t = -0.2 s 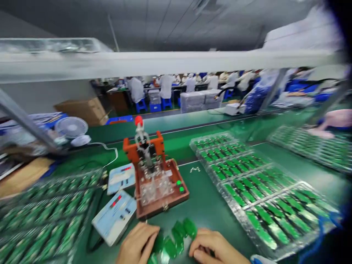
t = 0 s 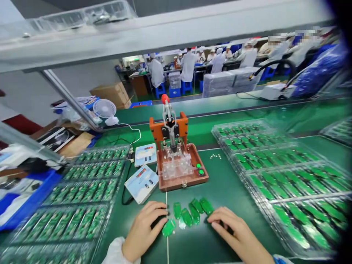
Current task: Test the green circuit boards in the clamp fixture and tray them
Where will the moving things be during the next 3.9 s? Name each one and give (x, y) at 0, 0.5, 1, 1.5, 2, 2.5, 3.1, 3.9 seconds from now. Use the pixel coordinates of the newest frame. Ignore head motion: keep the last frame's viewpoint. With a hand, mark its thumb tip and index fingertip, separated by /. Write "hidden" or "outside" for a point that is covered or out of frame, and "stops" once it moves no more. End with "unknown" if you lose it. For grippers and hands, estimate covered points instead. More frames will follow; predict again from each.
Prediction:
green circuit board: (169, 228) (169, 228) (166, 224) (170, 173) (170, 172) (168, 171) stops
green circuit board: (177, 210) (178, 212) (177, 212) (184, 169) (184, 170) (179, 168) stops
red-handled clamp lever: (165, 99) (165, 99) (165, 99) (165, 99) (165, 99) (165, 99) (163, 135) (171, 140)
left hand: (165, 216)/(169, 215) (161, 240)/(174, 235) (164, 236)/(171, 229) (173, 175)/(173, 169) (173, 174)/(173, 169) (188, 201)/(195, 194) (188, 201)/(195, 194) (192, 203)/(196, 197)
right hand: (211, 222)/(208, 226) (182, 218)/(177, 210) (179, 221)/(173, 210) (186, 170)/(182, 163) (184, 172)/(182, 169) (184, 110)/(184, 104) (175, 136)/(156, 122) (178, 160)/(170, 151)

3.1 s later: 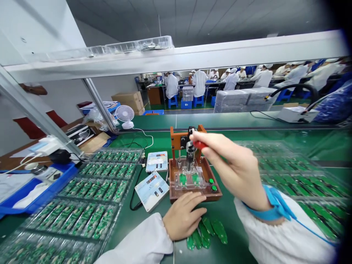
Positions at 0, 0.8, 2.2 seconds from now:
red-handled clamp lever: (200, 144) (194, 150) (195, 151)
left hand: (199, 217)/(207, 211) (204, 220)/(208, 214) (159, 197)/(157, 166)
right hand: (206, 146)/(192, 132) (197, 170)/(194, 160) (195, 172)/(193, 161)

